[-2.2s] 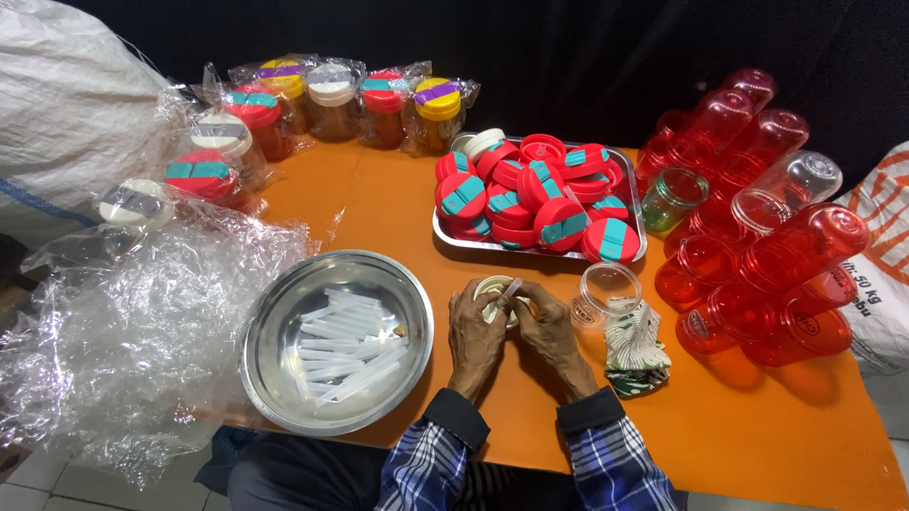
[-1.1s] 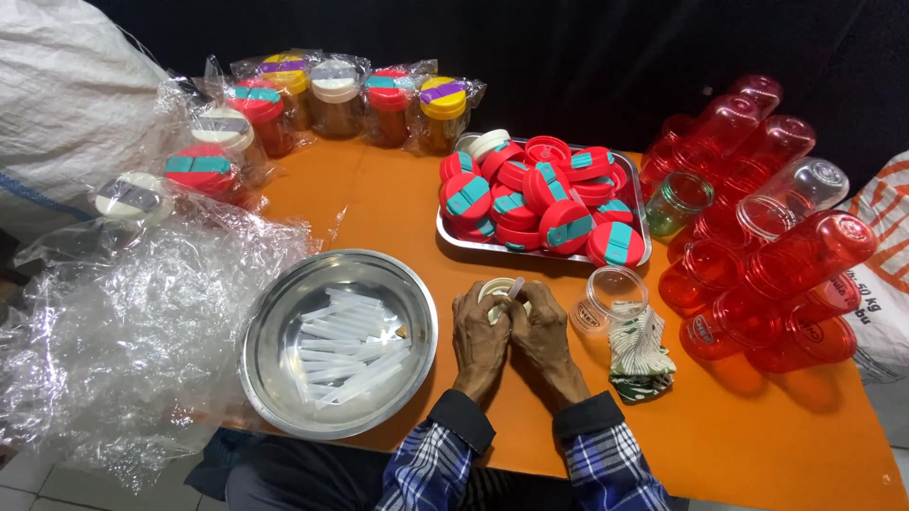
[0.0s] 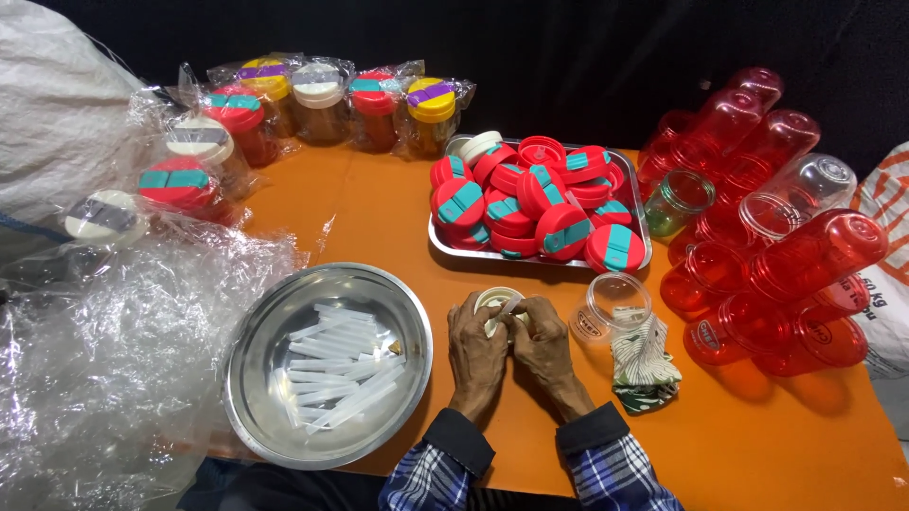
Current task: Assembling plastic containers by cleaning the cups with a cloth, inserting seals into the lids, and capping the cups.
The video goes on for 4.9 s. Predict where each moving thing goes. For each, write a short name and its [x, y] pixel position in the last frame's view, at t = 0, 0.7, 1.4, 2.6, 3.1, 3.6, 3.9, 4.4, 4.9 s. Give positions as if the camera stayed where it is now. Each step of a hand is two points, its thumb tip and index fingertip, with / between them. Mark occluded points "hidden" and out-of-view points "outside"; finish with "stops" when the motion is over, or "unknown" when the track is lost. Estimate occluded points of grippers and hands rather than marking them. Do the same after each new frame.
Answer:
white lid with grey strip: [498, 309] [500, 309] [501, 308] [504, 316] [504, 317] [507, 343] [504, 368] [496, 403] [503, 407]
green and white patterned cloth: [643, 362] [643, 362] [643, 362] [643, 362] [639, 348] [608, 408] [618, 440] [518, 394] [551, 360]
translucent plastic straw: [507, 307] [506, 308] [508, 307] [506, 315] [503, 314] [504, 312] [504, 329] [555, 354] [521, 396]
left hand: [502, 325]/[502, 313] [500, 325]/[501, 313] [503, 322]/[504, 312] [524, 349]/[481, 285] [530, 341]/[482, 294] [531, 366]/[491, 318] [510, 388]/[487, 340] [521, 442]/[494, 363] [520, 447]/[486, 364]
right hand: [506, 314]/[508, 311] [505, 314]/[510, 314] [503, 316]/[510, 311] [522, 356]/[518, 336] [623, 376]/[659, 338] [617, 442]/[625, 414] [616, 443]/[632, 426] [557, 428]/[533, 401] [580, 425]/[568, 385]

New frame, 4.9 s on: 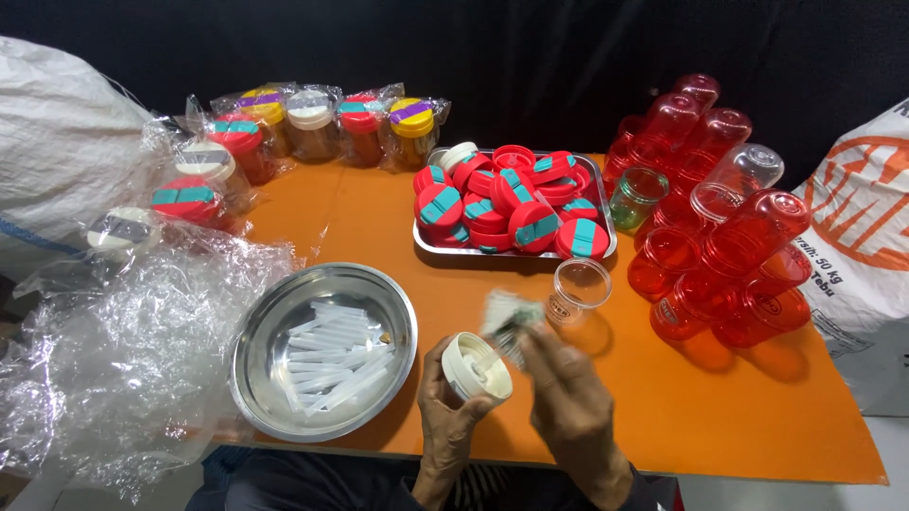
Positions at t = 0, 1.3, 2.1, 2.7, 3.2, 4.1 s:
white lid with grey strip: [476, 370] [487, 388] [481, 365] [476, 367] [486, 366] [460, 355]
green and white patterned cloth: [510, 321] [542, 366] [511, 327] [488, 346] [548, 283] [540, 367]
translucent plastic straw: [491, 361] [503, 376] [512, 339] [519, 312] [511, 331] [470, 332]
left hand: [489, 399]/[462, 339] [455, 341]/[508, 370] [466, 364]/[471, 331] [473, 374]/[461, 337] [476, 375]/[466, 341] [420, 335]/[476, 330]
right hand: [536, 373]/[525, 341] [554, 374]/[537, 350] [537, 360]/[512, 336] [525, 368]/[493, 354] [560, 325]/[556, 296] [568, 383]/[543, 364]

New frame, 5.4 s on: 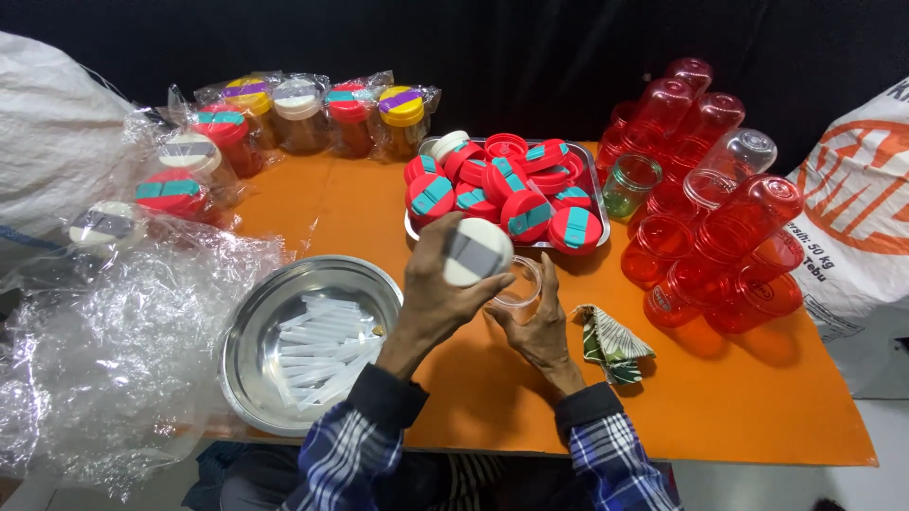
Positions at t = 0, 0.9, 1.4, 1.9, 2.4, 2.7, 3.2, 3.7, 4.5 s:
white lid with grey strip: [476, 253] [521, 272] [510, 272] [508, 269] [500, 271] [498, 271] [496, 264] [501, 273] [499, 279]
clear plastic cup: [516, 287] [521, 299] [504, 301] [496, 297] [490, 301] stops
left hand: [513, 280]/[463, 210] [543, 312]/[516, 232] [537, 309]/[490, 247] [529, 299]/[487, 257] [525, 301]/[486, 259] [522, 294]/[484, 258] [529, 298]/[491, 265] [526, 304]/[488, 265] [523, 297]/[487, 263]
right hand: [482, 309]/[545, 252] [487, 309]/[548, 259] [524, 346]/[549, 263] [500, 294]/[511, 241] [500, 299]/[489, 241] [504, 317]/[485, 252] [477, 273]/[513, 253] [497, 303]/[494, 253] [501, 304]/[486, 253]

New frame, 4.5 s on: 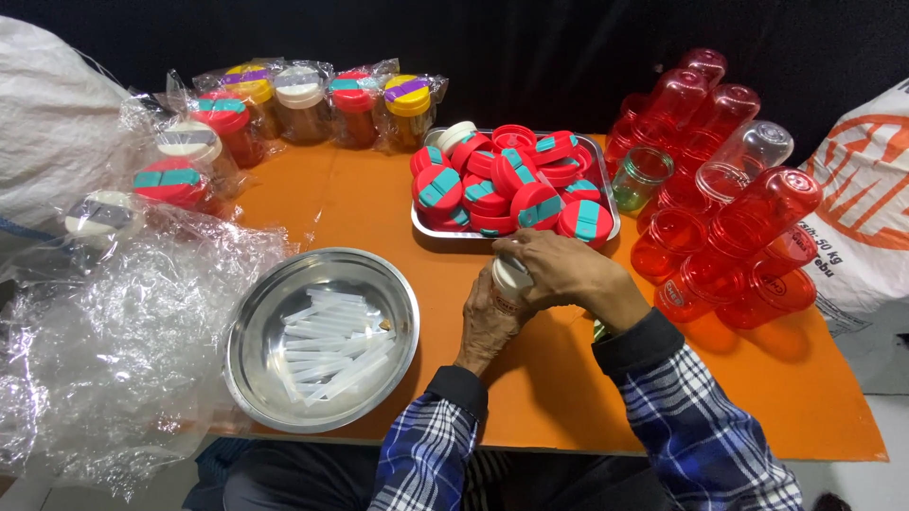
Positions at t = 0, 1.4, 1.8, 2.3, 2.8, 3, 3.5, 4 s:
left hand: [537, 292]/[500, 257] [546, 305]/[506, 269] [542, 302]/[500, 259] [543, 300]/[501, 258] [544, 306]/[503, 262] [548, 309]/[502, 261] [540, 307]/[503, 262] [538, 304]/[502, 262]
right hand: [515, 299]/[499, 247] [499, 273]/[537, 258] [528, 321]/[499, 245] [521, 305]/[512, 245] [519, 307]/[524, 219] [523, 309]/[534, 226] [511, 304]/[544, 227] [505, 304]/[548, 239]

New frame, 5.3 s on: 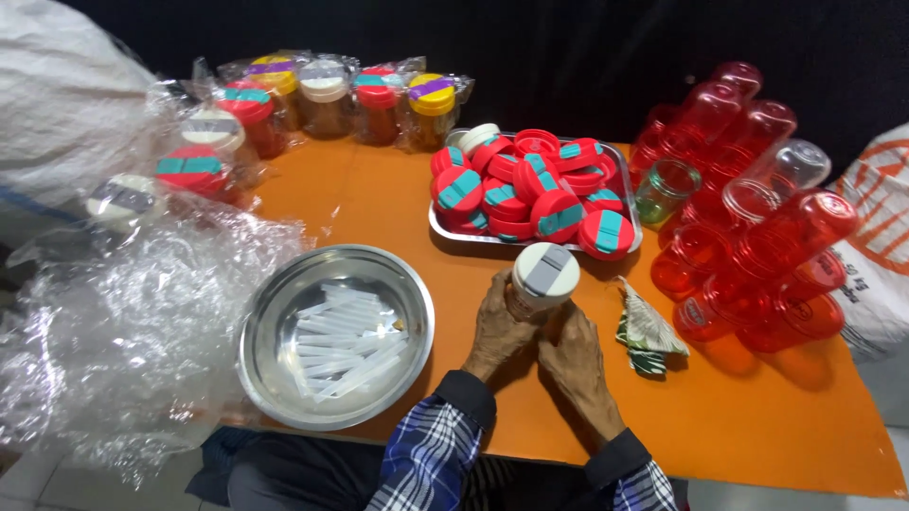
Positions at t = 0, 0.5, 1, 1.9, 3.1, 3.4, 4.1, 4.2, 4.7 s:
clear plastic bag: hidden hidden hidden [247, 220] [325, 193] [330, 197] [331, 218] [340, 222] [402, 311]
left hand: [555, 312]/[520, 272] [531, 341]/[491, 293] [308, 320]/[276, 301] [241, 281]/[157, 268] [223, 292]/[179, 277] [233, 295]/[178, 272] [247, 258]/[216, 261] [261, 260]/[253, 258] [310, 276]/[317, 274]
right hand: [547, 330]/[551, 314] [542, 347]/[558, 311] [373, 317]/[368, 308] [294, 211]/[301, 214] [395, 173]/[401, 177] [403, 175]/[410, 180] [415, 189]/[421, 195] [413, 208]/[424, 214] [480, 352]/[486, 296]

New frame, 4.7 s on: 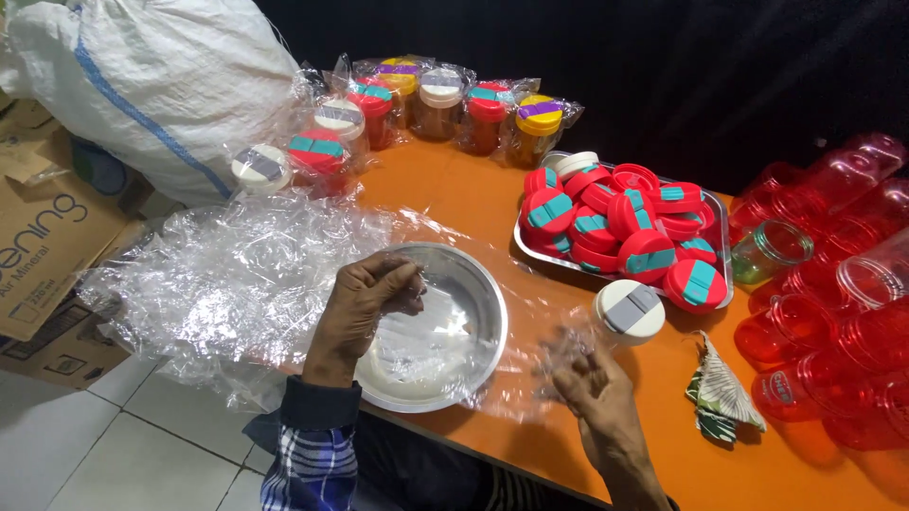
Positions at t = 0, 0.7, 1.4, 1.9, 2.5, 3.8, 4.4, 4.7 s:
clear plastic bag: [490, 319] [537, 358] [569, 342] [582, 351] [586, 419] [593, 457] [590, 454] [581, 423]
left hand: [416, 269]/[421, 268] [479, 296]/[471, 299] [555, 415]/[544, 377] [528, 371]/[519, 383] [546, 431]/[528, 405] [581, 427]/[577, 445] [571, 428]/[557, 423] [572, 387]/[558, 382]
right hand: [560, 377]/[567, 323] [613, 405]/[611, 389] [646, 394]/[639, 395] [615, 413]/[613, 395] [647, 410]/[645, 402] [633, 397]/[625, 394] [625, 345]/[601, 271] [619, 339]/[640, 291]

